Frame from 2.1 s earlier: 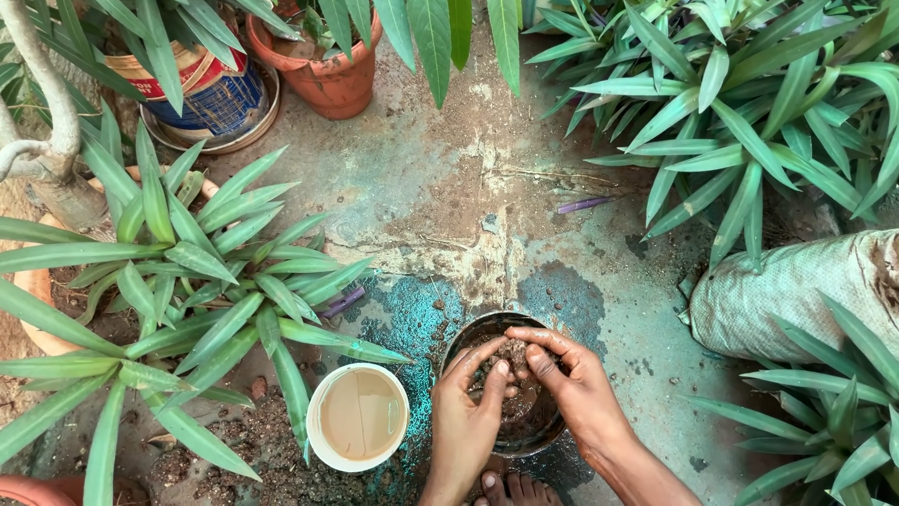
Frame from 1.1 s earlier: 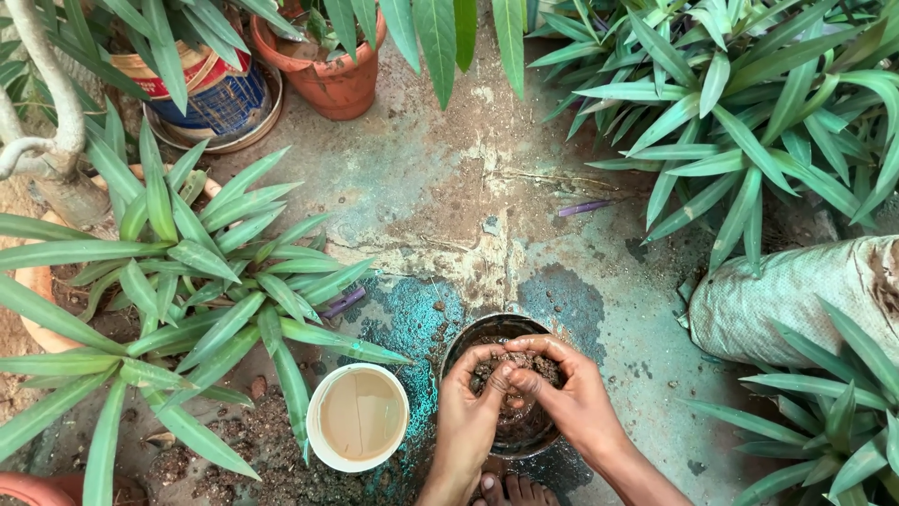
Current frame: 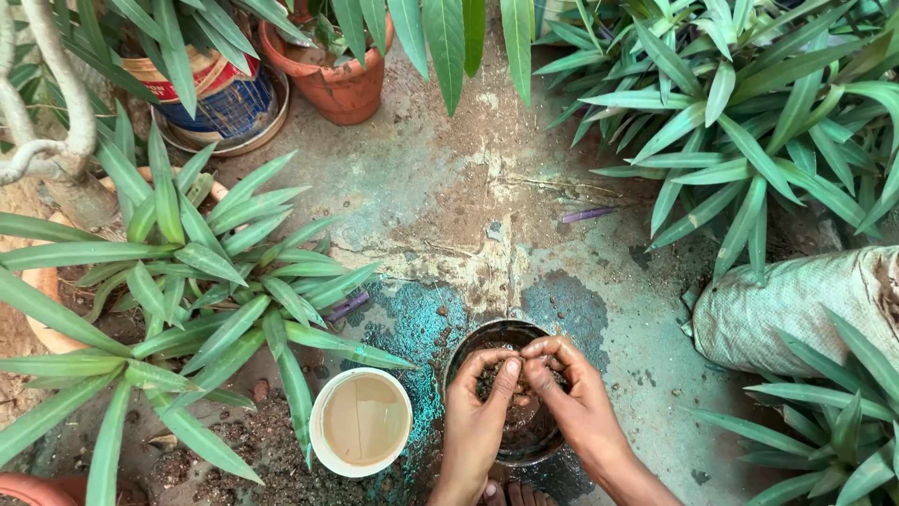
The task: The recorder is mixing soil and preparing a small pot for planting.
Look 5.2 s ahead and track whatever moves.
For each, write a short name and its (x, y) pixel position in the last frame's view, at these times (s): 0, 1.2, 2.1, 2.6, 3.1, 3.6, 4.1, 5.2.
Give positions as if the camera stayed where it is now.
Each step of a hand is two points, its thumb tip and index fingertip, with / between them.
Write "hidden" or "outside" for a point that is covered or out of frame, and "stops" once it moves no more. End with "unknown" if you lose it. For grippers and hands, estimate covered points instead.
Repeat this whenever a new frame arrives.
left hand: (514, 363)/(520, 359) (522, 372)/(524, 360) (503, 377)/(514, 359) (511, 382)/(515, 362) (505, 386)/(511, 355) (513, 388)/(515, 349) (490, 378)/(499, 351) outside
right hand: (525, 367)/(520, 355) (530, 370)/(520, 357) (540, 368)/(529, 343) (534, 365)/(531, 355) (538, 361)/(538, 363) (537, 368)/(534, 372) (540, 390)/(528, 373) (419, 504)/(392, 492)

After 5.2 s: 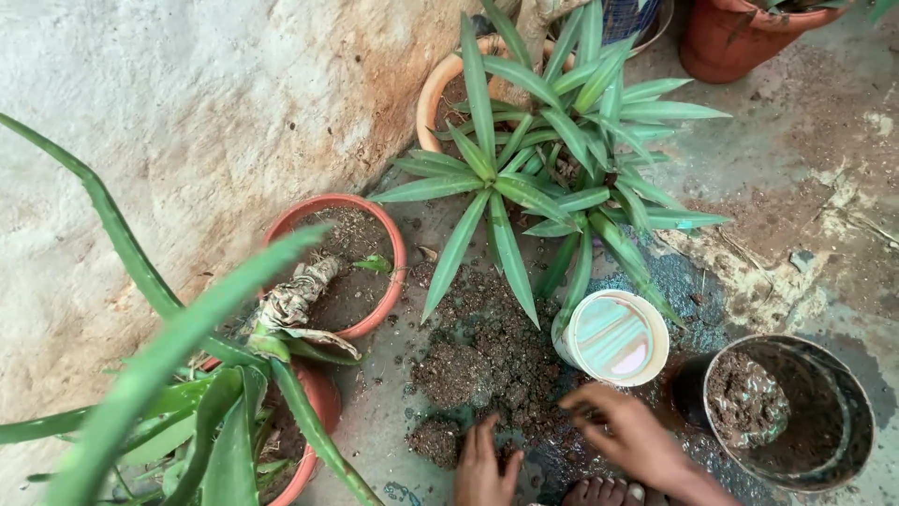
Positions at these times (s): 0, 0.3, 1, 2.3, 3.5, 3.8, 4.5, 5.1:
clump of damp brown soil: hidden hidden (518, 398) (748, 405) (738, 396) (720, 395) (689, 387) (687, 386)
left hand: (518, 443)/(492, 415) (496, 461)/(498, 416) (532, 423)/(500, 378) (719, 361)/(746, 361) (712, 350)/(733, 356) (730, 360)/(732, 362) (693, 351)/(701, 357) (688, 348)/(697, 354)
right hand: (579, 425)/(560, 400) (560, 445)/(544, 412) (535, 423)/(517, 373) (783, 403)/(780, 385) (783, 396)/(764, 380) outside/(828, 432) (833, 402)/(817, 382) (830, 423)/(835, 414)

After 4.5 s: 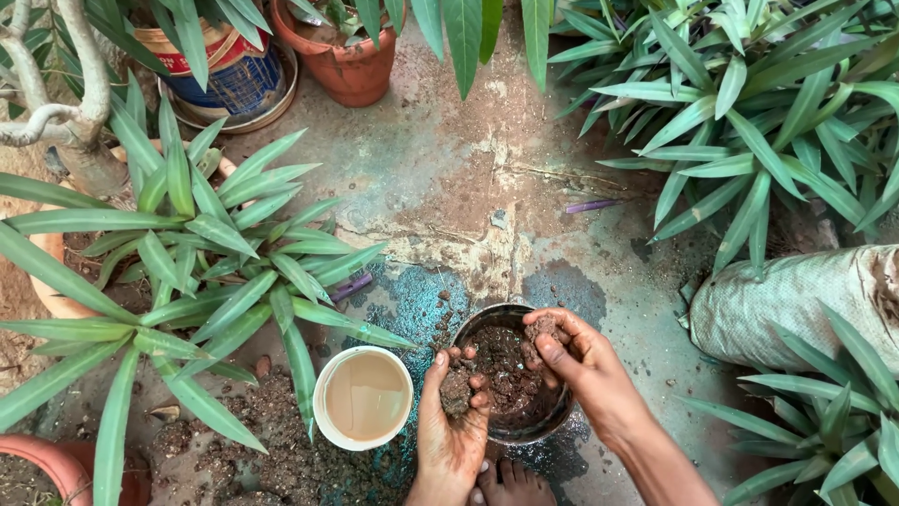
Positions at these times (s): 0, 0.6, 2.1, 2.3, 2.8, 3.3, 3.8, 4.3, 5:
clump of damp brown soil: (455, 389) (450, 392) (468, 414) (489, 414) (501, 388) (516, 364) (516, 370) (515, 371) (506, 356)
left hand: (441, 358)/(453, 355) (433, 360)/(446, 357) (440, 354)/(464, 388) (466, 349)/(482, 388) (443, 343)/(483, 368) (524, 375)/(507, 339) (508, 361)/(500, 348) (510, 366)/(507, 350) (521, 350)/(510, 336)
right hand: (536, 340)/(527, 326) (538, 361)/(541, 349) (543, 357)/(539, 345) (529, 361)/(511, 354) (497, 413)/(491, 376) (529, 374)/(526, 346) (520, 381)/(535, 360) (533, 361)/(523, 351) (522, 354)/(513, 335)

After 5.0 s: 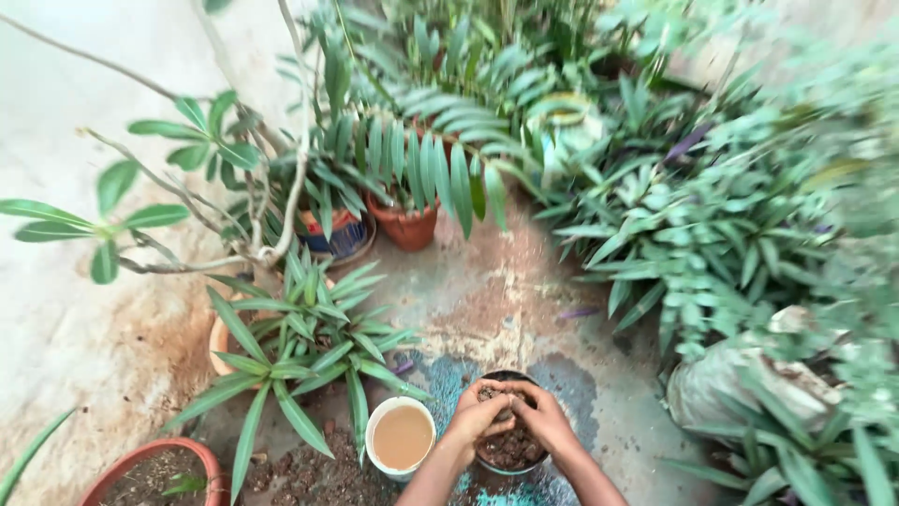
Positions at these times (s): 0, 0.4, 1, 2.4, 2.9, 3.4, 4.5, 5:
left hand: (508, 394)/(499, 384) (522, 400)/(516, 384) (519, 404)/(521, 397) (501, 416)/(496, 392) (502, 420)/(494, 388) (500, 407)/(492, 400) (496, 389)/(502, 405) (501, 392)/(502, 415)
right hand: (510, 400)/(504, 386) (526, 413)/(522, 397) (529, 402)/(526, 414) (504, 399)/(505, 381) (508, 395)/(505, 395) (504, 393)/(502, 399) (513, 396)/(508, 410) (505, 395)/(502, 396)

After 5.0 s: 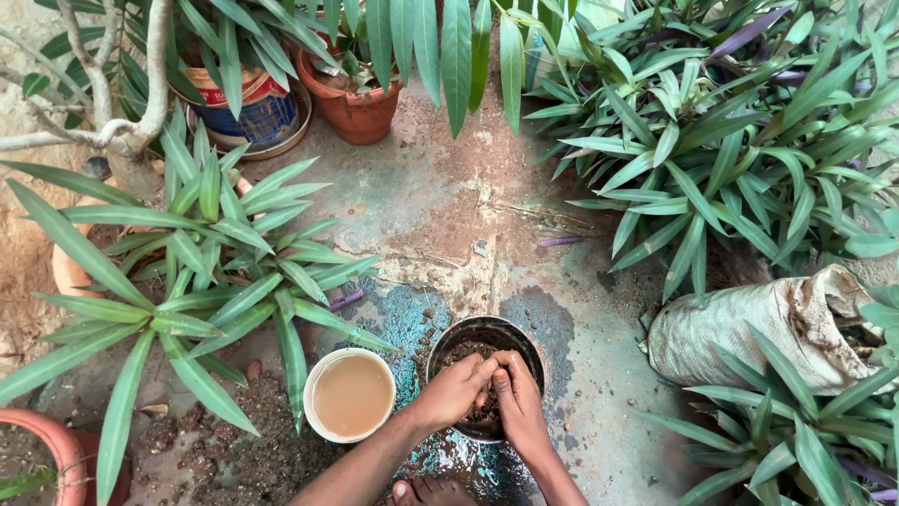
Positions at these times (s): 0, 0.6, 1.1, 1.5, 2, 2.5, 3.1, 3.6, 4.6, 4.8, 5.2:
left hand: (490, 360)/(486, 384) (489, 352)/(494, 371) (478, 363)/(486, 369) (474, 361)/(480, 372) (491, 362)/(482, 387) (494, 376)/(491, 359) (480, 354)/(499, 367) (488, 375)/(497, 385) (455, 365)/(463, 356) (449, 360)/(460, 350) (368, 315)/(375, 309)
right hand: (497, 367)/(490, 364) (483, 376)/(484, 353) (499, 364)/(498, 381) (482, 377)/(496, 360) (503, 363)/(496, 373) (518, 375)/(508, 353) (478, 383)/(489, 345) (506, 363)/(497, 353) (479, 370)/(487, 333) (490, 402)/(463, 363) (413, 376)/(402, 367)

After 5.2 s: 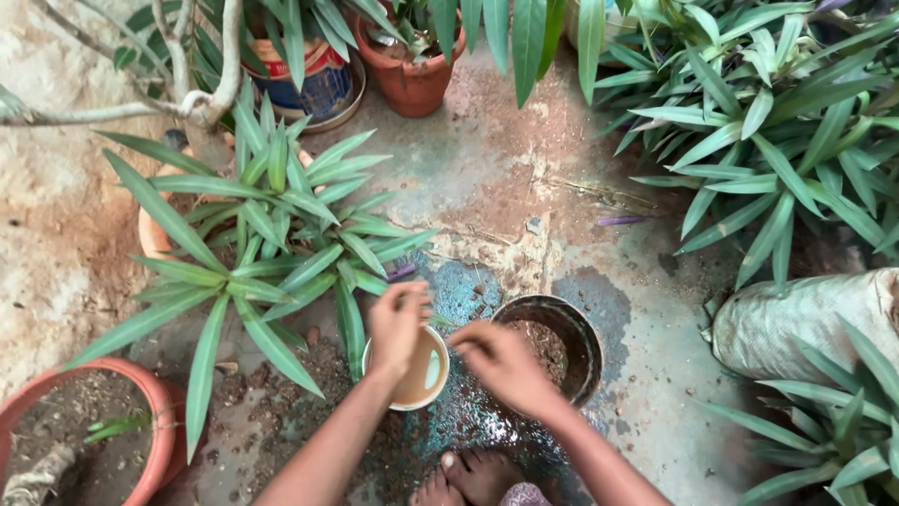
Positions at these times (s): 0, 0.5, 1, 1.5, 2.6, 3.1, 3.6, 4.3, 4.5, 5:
left hand: (417, 289)/(424, 284) (353, 288)/(391, 292) (481, 285)/(543, 289) (470, 305)/(501, 319) (512, 301)/(543, 307) (515, 306)/(523, 343) (531, 306)/(506, 288) (494, 320)/(511, 337) (482, 310)/(494, 337) (486, 306)/(500, 340)
right hand: (462, 351)/(451, 342) (410, 366)/(406, 357) (502, 308)/(504, 263) (502, 389)/(499, 343) (529, 330)/(533, 291) (580, 316)/(538, 313) (568, 306)/(553, 317) (558, 322)/(534, 328) (499, 368)/(498, 355) (510, 397)/(498, 366)

